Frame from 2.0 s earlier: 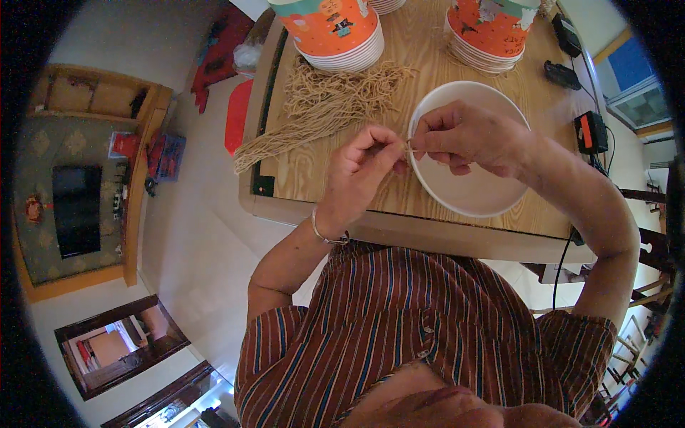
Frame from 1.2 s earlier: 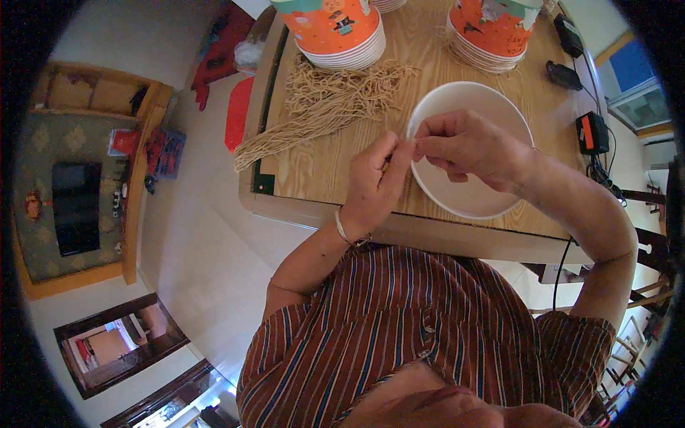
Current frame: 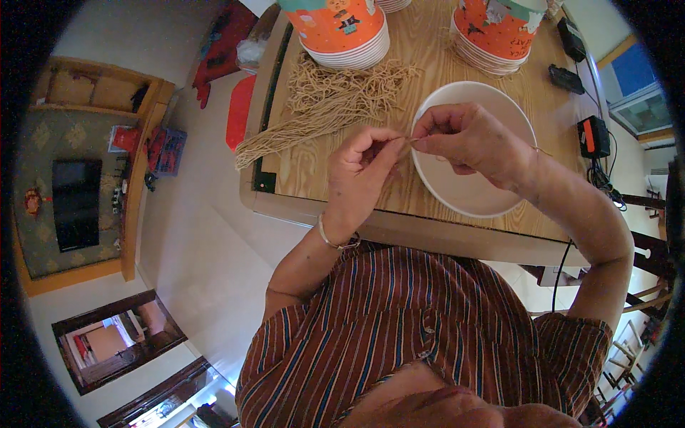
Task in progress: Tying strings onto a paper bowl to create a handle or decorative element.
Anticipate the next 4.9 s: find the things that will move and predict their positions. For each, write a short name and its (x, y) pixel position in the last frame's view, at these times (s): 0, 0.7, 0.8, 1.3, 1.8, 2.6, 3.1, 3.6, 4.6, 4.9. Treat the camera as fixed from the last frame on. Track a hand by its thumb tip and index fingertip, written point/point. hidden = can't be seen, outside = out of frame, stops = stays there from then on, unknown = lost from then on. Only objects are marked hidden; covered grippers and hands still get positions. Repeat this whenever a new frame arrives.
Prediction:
piece of tan twine: (411, 140) (415, 136) (416, 136) (416, 134) (418, 137) (417, 132) (417, 133) (420, 133) stops
left hand: (398, 144)/(398, 141) (407, 133)/(403, 124) (406, 131)/(400, 122) (405, 139)/(406, 131) (409, 146)/(409, 135) (406, 138)/(409, 132) (408, 136)/(409, 128) (413, 139)/(411, 133) stops
right hand: (417, 146)/(420, 146) (419, 142)/(421, 140) (420, 143)/(422, 141) (422, 143)/(424, 141) (423, 144)/(422, 143) (425, 137)/(427, 130) (423, 136)/(426, 138) (425, 137)/(427, 138) (428, 132)/(428, 138) (430, 135)/(431, 129)

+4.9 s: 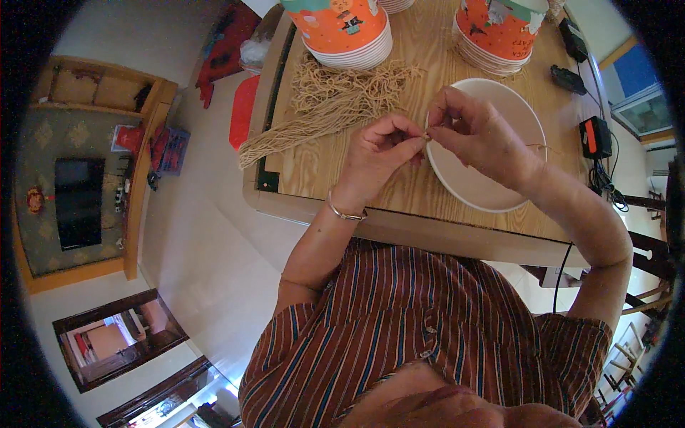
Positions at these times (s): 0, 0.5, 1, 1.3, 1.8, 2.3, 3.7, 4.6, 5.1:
orange paper bowl with white inside: (486, 146) (487, 145) (487, 145) (490, 147) (482, 122) (481, 123) (480, 121) (482, 120) (487, 125)
right hand: (432, 135)/(433, 129) (443, 145)/(442, 134) (441, 146)/(442, 134) (442, 143)/(442, 136) (439, 142)/(451, 153) (440, 144)/(450, 155) (437, 145)/(437, 126) (438, 131)/(440, 131) (437, 131)/(439, 133)

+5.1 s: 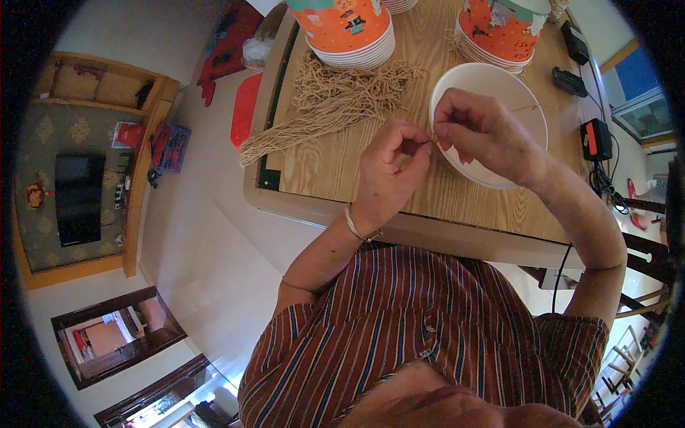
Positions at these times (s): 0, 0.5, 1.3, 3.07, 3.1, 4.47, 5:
orange paper bowl with white inside: (488, 126) (486, 131) (486, 131) (490, 134) (491, 133) (486, 161) (492, 171)
piece of tan twine: (435, 138) (431, 142) (430, 142) (446, 140) (446, 140) (470, 106) (430, 166)
right hand: (439, 131)/(441, 134) (439, 134)/(441, 137) (437, 138)/(441, 139) (447, 125)/(444, 110) (448, 123)/(445, 109) (517, 85)/(515, 93) (501, 131)/(492, 127)

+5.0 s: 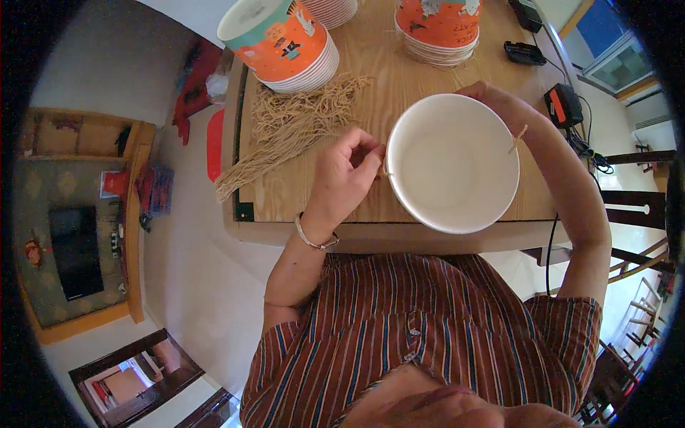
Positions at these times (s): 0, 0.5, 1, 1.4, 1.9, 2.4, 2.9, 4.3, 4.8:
orange paper bowl with white inside: (453, 164) (454, 173) (427, 146) (420, 120) (485, 109) outside outside outside outside
piece of tan twine: (387, 171) (517, 155) hidden hidden hidden hidden hidden hidden hidden
left hand: (380, 147)/(378, 152) (395, 163)/(383, 160) (356, 135)/(350, 136) (342, 115)/(334, 115) (401, 111)/(395, 101) outside outside (405, 12)/outside (398, 24)/(391, 15)
right hand: (455, 121)/(447, 118) (503, 144)/(530, 131) (501, 123)/(502, 108) (484, 107)/(490, 104) (544, 114)/(546, 109) unknown

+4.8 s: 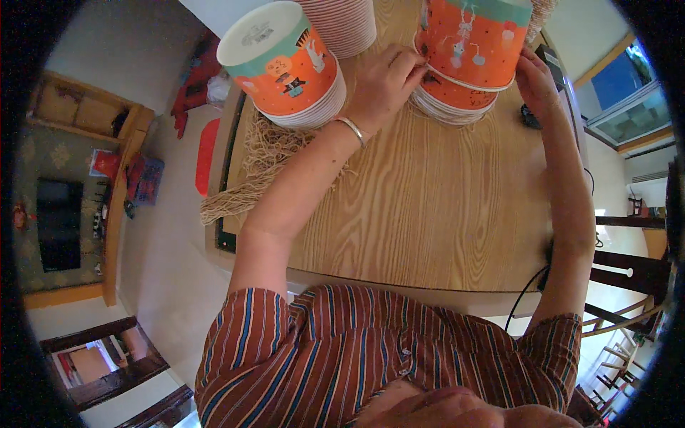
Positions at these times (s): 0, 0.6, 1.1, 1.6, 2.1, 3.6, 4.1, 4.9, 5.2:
orange paper bowl with white inside: (277, 60) (277, 60) (277, 60) (277, 60) (277, 60) (293, 58) (295, 51) (254, 104) (377, 181)
left hand: (422, 71)/(418, 60) (416, 75)/(413, 68) (418, 80)/(414, 75) (419, 83)/(416, 78) (417, 82)/(415, 74) (301, 43)/outside (315, 19)/outside (107, 113)/(163, 53) (265, 136)/(334, 116)
right hand: (516, 52)/(505, 41) (511, 64)/(504, 52) (510, 63)/(502, 54) (508, 67)/(502, 59) (503, 69)/(497, 58) (380, 138)/(360, 119) (370, 126)/(353, 95) (422, 93)/(447, 19) (432, 130)/(424, 105)

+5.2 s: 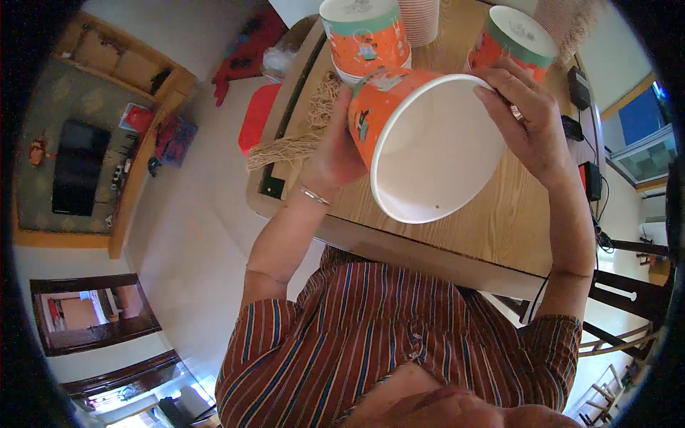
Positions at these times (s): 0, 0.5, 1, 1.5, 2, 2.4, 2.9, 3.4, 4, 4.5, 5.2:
orange paper bowl with white inside: (430, 139) (467, 179) stops
left hand: (341, 84)/(398, 83) (399, 164)/(414, 160) (346, 171)/(349, 163) (336, 148)/(333, 140) (333, 143)/(329, 138) (326, 142)/(324, 134) (324, 141)/(319, 137) (326, 145)/(320, 140) (332, 150)/(329, 142) (333, 151)/(329, 148) (329, 166)/(326, 164)
right hand: (483, 97)/(478, 78) (469, 109)/(469, 100) (447, 122)/(439, 117) (454, 199)/(435, 178) (408, 296)/(399, 284) (401, 286)/(394, 276) (392, 283)/(383, 275) (394, 281)/(386, 274) (393, 278)/(383, 272) (398, 277)/(382, 268) (354, 239)/(352, 237)

